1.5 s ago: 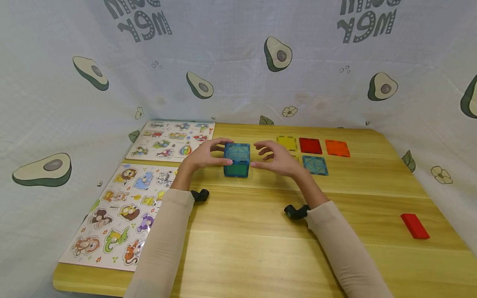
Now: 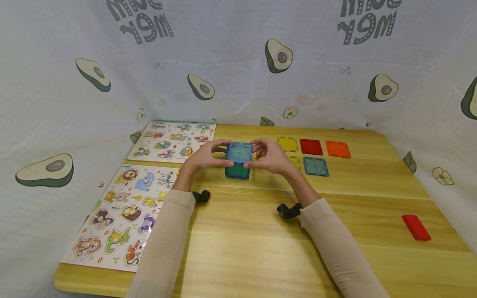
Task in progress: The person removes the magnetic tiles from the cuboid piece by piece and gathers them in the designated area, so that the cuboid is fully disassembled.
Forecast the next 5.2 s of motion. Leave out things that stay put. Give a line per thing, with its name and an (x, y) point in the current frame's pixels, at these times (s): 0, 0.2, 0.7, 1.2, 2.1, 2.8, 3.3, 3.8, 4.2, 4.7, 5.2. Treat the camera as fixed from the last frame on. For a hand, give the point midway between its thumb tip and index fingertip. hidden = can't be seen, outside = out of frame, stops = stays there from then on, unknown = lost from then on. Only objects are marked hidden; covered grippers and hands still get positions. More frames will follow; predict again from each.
light blue square magnetic tile: (239, 152) (240, 152) (247, 150) (274, 148) (327, 154) (349, 167) (346, 171) stops
right hand: (256, 154) (256, 153) (264, 150) (291, 147) (347, 154) (368, 167) (363, 170) (364, 165) (338, 154) (291, 156) (267, 161)

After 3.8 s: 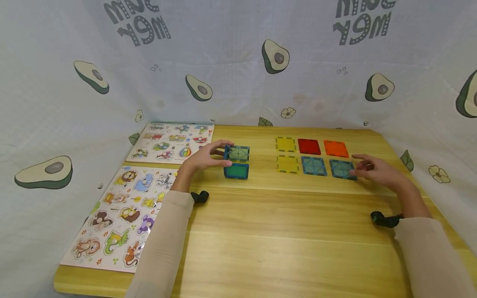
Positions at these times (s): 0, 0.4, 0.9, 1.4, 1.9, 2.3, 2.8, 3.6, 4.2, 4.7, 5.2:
dark blue square magnetic tile: (236, 171) (236, 171) (236, 171) (236, 171) (236, 171) (237, 170) (237, 170) (238, 170) (253, 163) (270, 167) (285, 179)
right hand: (361, 164) (335, 154) (289, 156) (264, 161) (255, 164) (250, 165) (249, 166) (252, 166) (269, 159) (285, 161) (299, 171)

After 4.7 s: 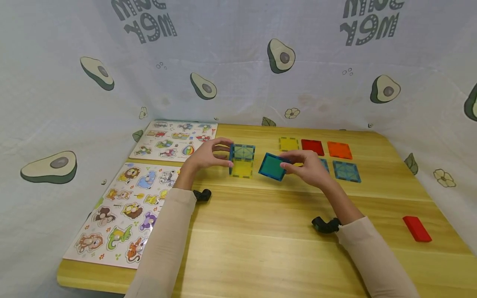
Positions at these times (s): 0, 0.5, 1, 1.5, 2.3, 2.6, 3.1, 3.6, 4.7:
dark blue square magnetic tile: (274, 167) (288, 179) (290, 188) stops
right hand: (289, 161) (303, 172) (301, 188) (303, 189) (291, 164) (280, 156) (267, 150) (258, 148) (261, 148)

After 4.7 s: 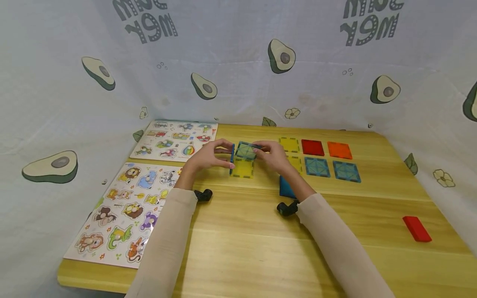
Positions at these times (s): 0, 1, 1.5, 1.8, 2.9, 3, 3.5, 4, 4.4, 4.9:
light blue square magnetic tile: (247, 151) (277, 155) (303, 165) (319, 174) (325, 187) stops
right hand: (262, 148) (294, 151) (320, 159) (335, 168) (337, 190) (337, 189) (328, 172) (292, 161) (272, 161) (260, 165)

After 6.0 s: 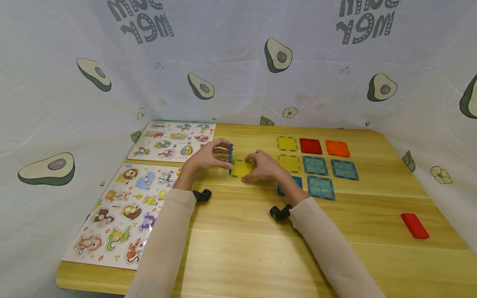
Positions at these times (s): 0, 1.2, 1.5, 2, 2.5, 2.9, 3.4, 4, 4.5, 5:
yellow square magnetic tile: (242, 169) (283, 162) (306, 163) (337, 177) (352, 185) (353, 191) stops
dark blue square magnetic tile: (230, 158) (232, 158) (232, 158) (231, 158) (231, 157) (231, 158) (240, 158) (260, 173) (274, 201) (284, 212)
left hand: (240, 156) (241, 157) (241, 157) (241, 157) (240, 157) (241, 157) (254, 157) (274, 175) (289, 203) (298, 214)
right hand: (251, 170) (294, 163) (317, 165) (349, 179) (364, 188) (367, 192) stops

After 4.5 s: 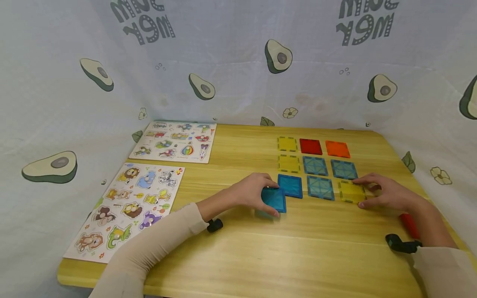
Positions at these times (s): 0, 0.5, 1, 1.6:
dark blue square magnetic tile: (274, 200) (283, 211) (283, 213) (289, 213)
left hand: (288, 202) (297, 214) (293, 215) (298, 214)

